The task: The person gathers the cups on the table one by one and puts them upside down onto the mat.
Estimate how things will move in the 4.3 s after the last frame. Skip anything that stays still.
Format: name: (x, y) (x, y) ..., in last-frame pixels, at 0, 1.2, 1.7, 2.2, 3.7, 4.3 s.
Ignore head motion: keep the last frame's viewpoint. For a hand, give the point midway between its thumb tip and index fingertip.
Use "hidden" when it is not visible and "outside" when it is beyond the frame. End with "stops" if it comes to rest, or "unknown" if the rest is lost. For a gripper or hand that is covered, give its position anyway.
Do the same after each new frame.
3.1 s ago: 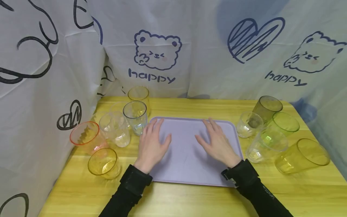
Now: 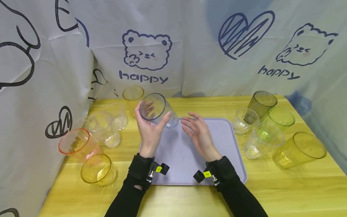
blue-tinted transparent cup: (159, 110) (176, 116) (180, 115) (189, 115) (185, 127) (180, 127)
left hand: (157, 107) (169, 112) (171, 111) (170, 111) (182, 127) (179, 125)
right hand: (188, 116) (188, 113) (191, 111) (200, 108) (183, 123) (179, 121)

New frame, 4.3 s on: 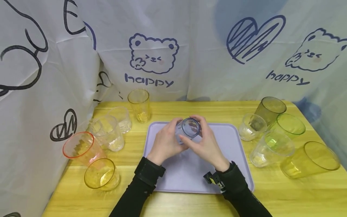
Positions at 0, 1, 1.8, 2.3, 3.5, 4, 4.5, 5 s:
blue-tinted transparent cup: (186, 131) (158, 122) stops
left hand: (184, 130) (161, 117) (161, 119) (161, 120) (156, 116) (152, 119) (146, 122) (130, 122)
right hand: (184, 126) (203, 121) (200, 123) (199, 125) (194, 128) (185, 132) (177, 134) (160, 135)

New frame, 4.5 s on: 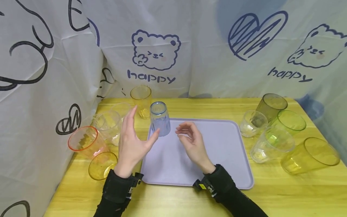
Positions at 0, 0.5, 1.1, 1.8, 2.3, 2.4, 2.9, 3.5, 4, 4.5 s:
tall clear cup: (109, 128) (109, 128) (109, 128) (115, 128) (118, 129) (119, 130) (125, 131) (145, 135) (171, 129) (185, 116)
left hand: (148, 118) (132, 117) (118, 110) (121, 116) (127, 122) (127, 122) (132, 125) (148, 130) (167, 123) (178, 113)
right hand: (178, 130) (161, 130) (144, 132) (145, 133) (146, 133) (147, 132) (155, 133) (174, 130) (197, 121) (207, 114)

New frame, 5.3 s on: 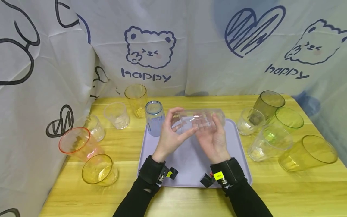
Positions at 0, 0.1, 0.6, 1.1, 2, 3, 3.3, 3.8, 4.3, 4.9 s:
tall clear cup: (198, 121) (199, 121) (199, 122) (202, 121) (187, 117) (176, 118) stops
left hand: (188, 118) (188, 119) (187, 118) (179, 114) (157, 106) (158, 109) stops
right hand: (207, 111) (207, 111) (209, 111) (209, 112) (183, 107) (172, 112) (176, 117) (176, 118) (177, 119) (181, 115)

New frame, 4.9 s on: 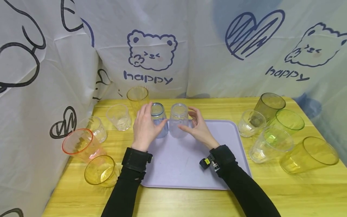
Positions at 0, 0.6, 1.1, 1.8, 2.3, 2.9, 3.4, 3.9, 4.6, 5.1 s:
large clear cup: (271, 145) (271, 145) (271, 145) (271, 145) (271, 145) (271, 145) (270, 144) (270, 144) (254, 126) (222, 116)
left hand: (159, 110) (161, 109) (179, 107) (214, 124) (220, 129) (228, 139) (229, 141) (224, 138) (206, 121) (193, 117)
right hand: (182, 117) (200, 112) (222, 112) (280, 130) (280, 141) (269, 137) (263, 135) (262, 134) (246, 120) (221, 111)

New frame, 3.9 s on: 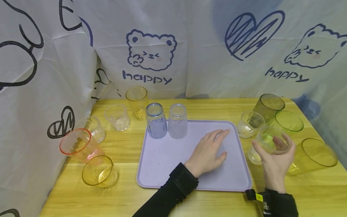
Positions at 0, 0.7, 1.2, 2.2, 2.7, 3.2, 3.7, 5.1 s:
large clear cup: (269, 145) (253, 127) (221, 117) (211, 121) (210, 121) (210, 121) (205, 124) (197, 132)
left hand: (223, 139) (206, 122) (192, 117) (201, 127) (202, 127) (201, 126) (198, 125) (195, 126)
right hand: (261, 135) (245, 121) (220, 111) (216, 112) (216, 110) (215, 110) (221, 110) (194, 134)

